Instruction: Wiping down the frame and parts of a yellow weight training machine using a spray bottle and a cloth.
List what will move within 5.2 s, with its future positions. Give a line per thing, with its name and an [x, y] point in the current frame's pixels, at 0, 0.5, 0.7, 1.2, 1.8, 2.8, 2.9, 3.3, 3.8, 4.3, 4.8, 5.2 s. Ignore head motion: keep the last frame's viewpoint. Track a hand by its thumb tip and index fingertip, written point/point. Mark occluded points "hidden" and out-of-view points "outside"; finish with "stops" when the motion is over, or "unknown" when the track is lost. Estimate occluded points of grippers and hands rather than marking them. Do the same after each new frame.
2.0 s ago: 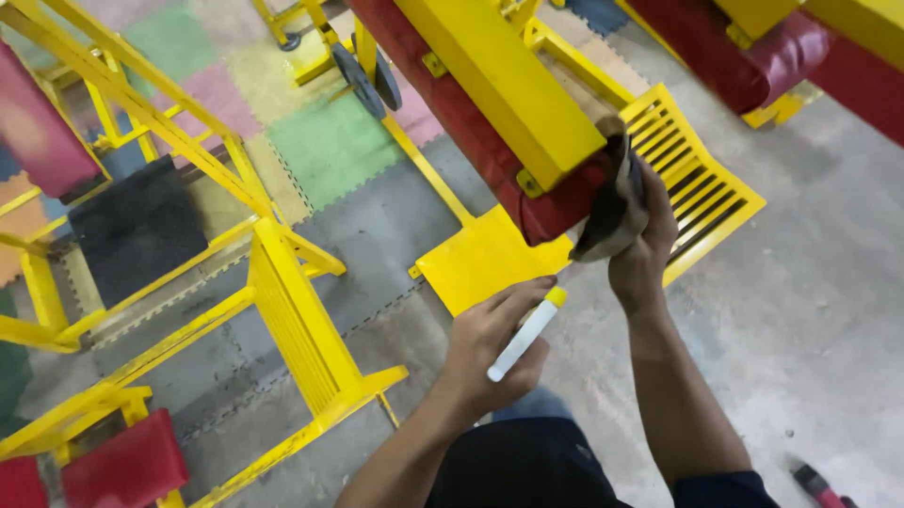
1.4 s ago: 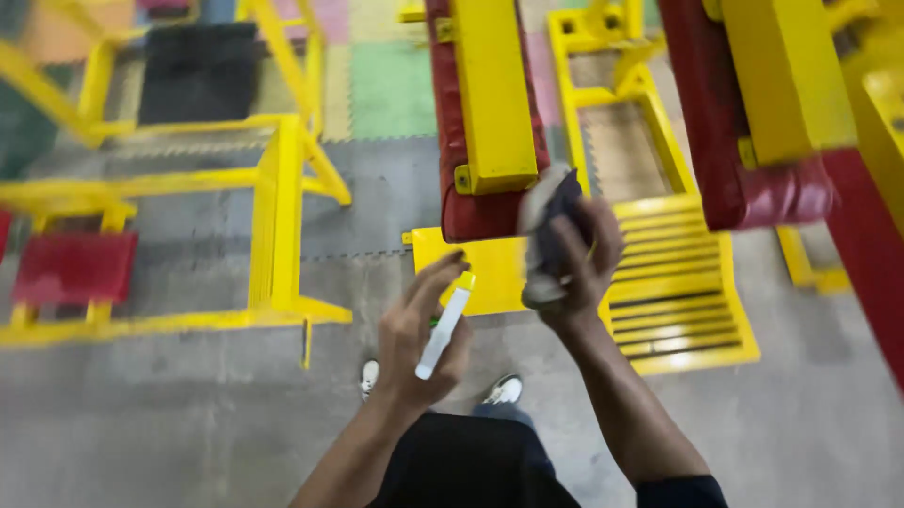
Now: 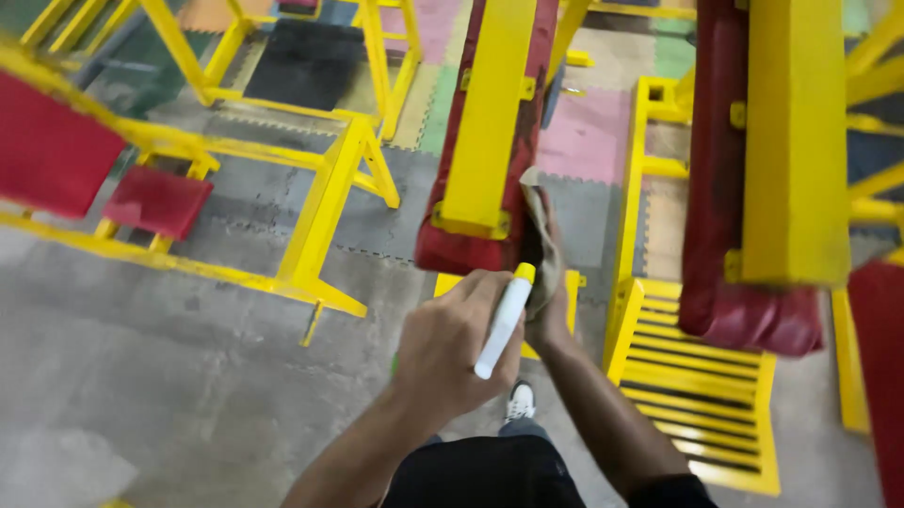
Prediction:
green spray bottle with white and yellow nozzle: [473, 343] [449, 318] [461, 304] [483, 286] [506, 253] [501, 268] [500, 275] [466, 312] [425, 368] [400, 395] [447, 354] [447, 329]
dirty beige and black cloth: [540, 243] [516, 205] [489, 161] [484, 160] [471, 130] [485, 97] [478, 130] [464, 108] [429, 245] [487, 296] [659, 322] [580, 227]
left hand: [515, 317]/[513, 286] [496, 291]/[478, 270] [503, 272]/[475, 213] [508, 238]/[483, 218] [519, 201]/[488, 177] [508, 209]/[481, 203] [506, 214]/[478, 208] [476, 252]/[450, 237] [440, 316]/[427, 296] [439, 363]/[448, 335] [491, 328]/[498, 299] [474, 287]/[473, 270]
right hand: [535, 234]/[532, 186] [514, 200]/[518, 155] [493, 183]/[504, 132] [494, 120]/[497, 81] [482, 118]/[490, 73] [484, 64]/[480, 19] [487, 67]/[479, 23] [458, 82]/[446, 34] [430, 249]/[425, 224] [487, 323]/[492, 274] [651, 344]/[721, 324] [524, 279]/[524, 226]

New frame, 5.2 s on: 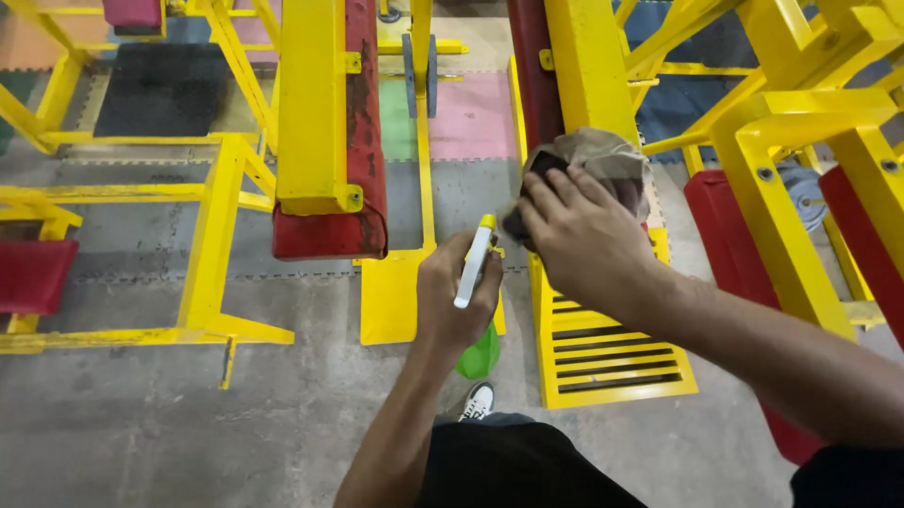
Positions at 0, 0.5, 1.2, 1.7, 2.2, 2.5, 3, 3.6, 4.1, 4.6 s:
green spray bottle with white and yellow nozzle: [476, 301] [461, 268] [452, 244] [458, 229] [459, 215] [460, 209] [460, 204] [455, 225] [438, 253] [502, 336]
dirty beige and black cloth: [582, 181] [556, 102] [564, 128] [567, 203] [546, 152] [550, 95] [563, 139] [565, 145] [532, 218] [599, 224]
left hand: [495, 255]/[488, 240] [483, 232]/[481, 213] [469, 209]/[472, 196] [475, 194]/[471, 183] [474, 180]/[472, 170] [474, 175]/[471, 162] [473, 165]/[471, 158] [472, 188]/[470, 176] [455, 217]/[450, 206] [509, 286]/[501, 269]
right hand: [537, 239]/[528, 189] [527, 168]/[523, 143] [535, 179]/[537, 181] [534, 255]/[540, 253] [525, 210]/[539, 199] [527, 156]/[532, 153] [537, 209]/[547, 200] [527, 202]/[541, 191] [503, 288]/[503, 273] [594, 263]/[576, 241]

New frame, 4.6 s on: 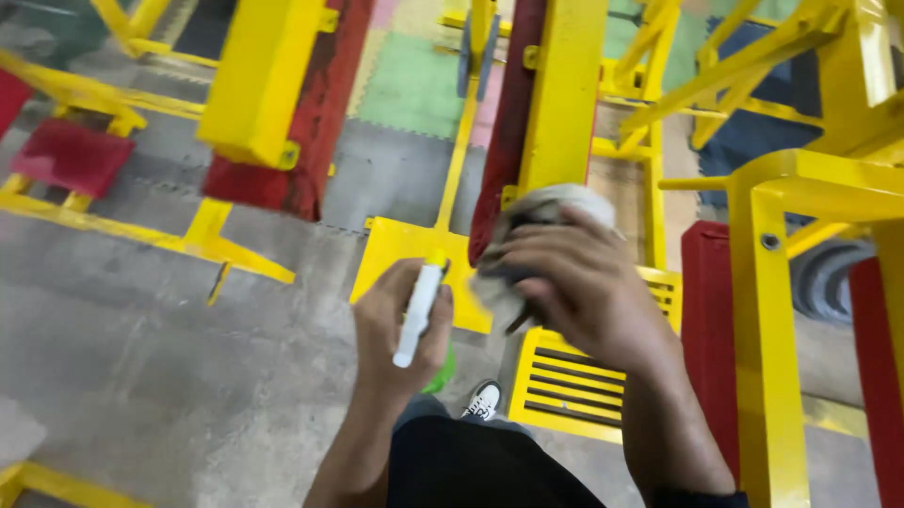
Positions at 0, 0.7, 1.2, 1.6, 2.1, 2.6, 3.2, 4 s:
green spray bottle with white and yellow nozzle: [424, 333] [513, 394] [504, 388] [579, 362] [635, 282] [633, 258] [628, 255] [628, 240]
dirty beige and black cloth: [537, 247] [598, 239] [566, 240] [551, 162] [544, 177] [578, 124] [590, 84] [580, 88]
left hand: [442, 288]/[440, 270] [553, 367]/[545, 331] [537, 356]/[521, 323] [615, 325]/[582, 300] [653, 231]/[609, 223] [652, 223]/[612, 203] [647, 222]/[606, 208] [647, 200]/[601, 188]
right hand: [523, 284]/[513, 259] [641, 249]/[605, 232] [594, 243]/[561, 211] [570, 121]/[520, 105] [552, 107]/[511, 111] [597, 71]/[545, 62] [610, 33]/[560, 30] [588, 60]/[575, 36]

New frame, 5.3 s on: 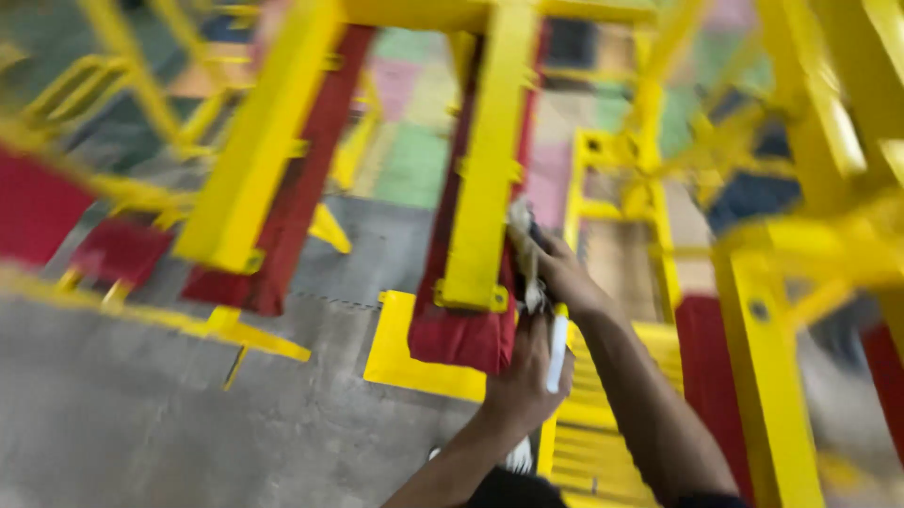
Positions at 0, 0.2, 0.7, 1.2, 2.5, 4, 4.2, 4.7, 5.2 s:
green spray bottle with white and yellow nozzle: [548, 361] [526, 384] [529, 443] [568, 491] [543, 382] [572, 379] [576, 376] [563, 363] [540, 346]
dirty beige and black cloth: [525, 254] [524, 279] [631, 438] outside [649, 495] [643, 344] [646, 401] [636, 325] [633, 331]
left hand: [566, 350]/[550, 309] [548, 379]/[546, 333] [557, 453]/[571, 437] [599, 505]/[618, 482] [568, 377]/[574, 367] [596, 365]/[598, 351] [597, 360]/[599, 347] [580, 350]/[582, 336] [566, 343]/[572, 328]
right hand: [529, 237]/[516, 224] [522, 269]/[512, 257] [629, 436]/[647, 420] outside [600, 501]/[615, 455] [614, 353]/[621, 315] [618, 431]/[621, 377] [611, 322]/[612, 295] [603, 341]/[608, 301]

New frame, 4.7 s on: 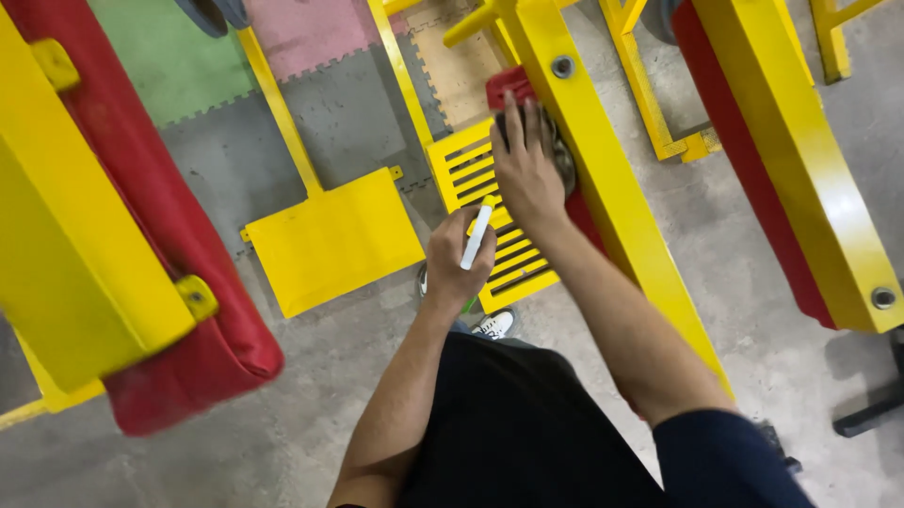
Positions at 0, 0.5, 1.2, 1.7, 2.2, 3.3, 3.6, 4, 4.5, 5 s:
green spray bottle with white and yellow nozzle: [473, 254] [441, 243] [542, 362] [529, 358] [485, 283] [470, 215] [496, 210] [503, 177] [449, 72] [420, 29]
dirty beige and black cloth: [537, 148] [535, 166] [724, 429] [640, 343] [571, 235] [583, 221] [583, 168] [576, 137] [537, 72] [530, 84]
left hand: [486, 230]/[481, 209] [468, 227]/[467, 201] [595, 373]/[593, 365] [569, 350]/[572, 319] [517, 261]/[518, 241] [506, 187]/[502, 180] [532, 176]/[524, 174] [543, 138]/[541, 137] [495, 68]/[498, 56] [468, 29]/[480, 29]
right hand: [508, 157]/[498, 121] [506, 190]/[495, 140] [706, 462]/[713, 392] [595, 357]/[624, 300] [530, 268]/[558, 202] [579, 253]/[562, 195] [582, 194]/[565, 134] [547, 181]/[564, 109] [539, 77]/[568, 33] [515, 95]/[559, 54]

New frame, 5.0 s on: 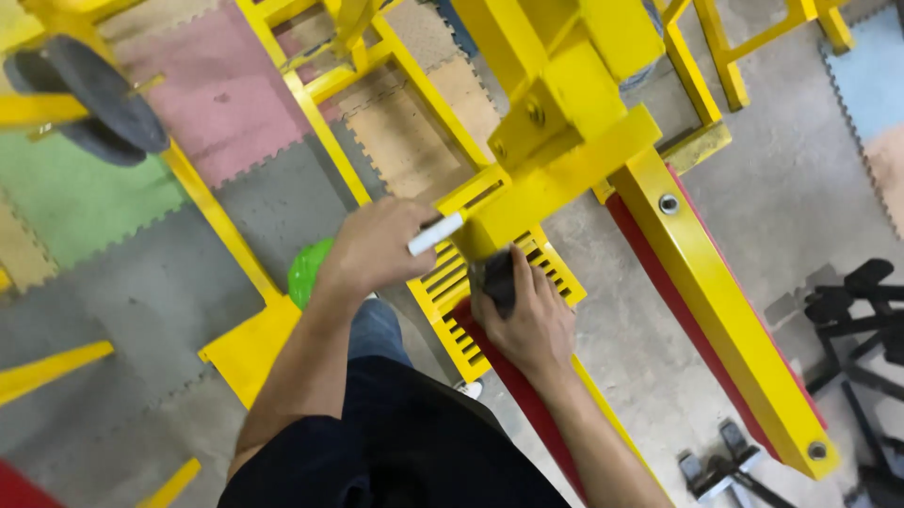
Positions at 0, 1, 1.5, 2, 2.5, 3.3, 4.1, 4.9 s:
green spray bottle with white and yellow nozzle: [373, 254] [354, 259] [351, 258] [352, 273] [334, 268] [327, 239] [361, 221] [400, 216]
dirty beige and black cloth: [494, 279] [503, 309] [518, 311] [486, 253] [463, 294] [442, 299] [484, 259] [502, 242]
left hand: [423, 250]/[434, 235] [395, 276]/[427, 257] [397, 269]/[417, 253] [395, 277]/[404, 255] [375, 270]/[396, 250] [373, 261]/[397, 247] [386, 253]/[438, 236] [413, 233]/[454, 215]
right hand: [481, 292]/[518, 245] [505, 300]/[521, 292] [523, 303]/[540, 294] [455, 292]/[447, 239] [431, 283]/[434, 249] [403, 289]/[411, 295] [429, 263]/[448, 266] [459, 245]/[474, 243]

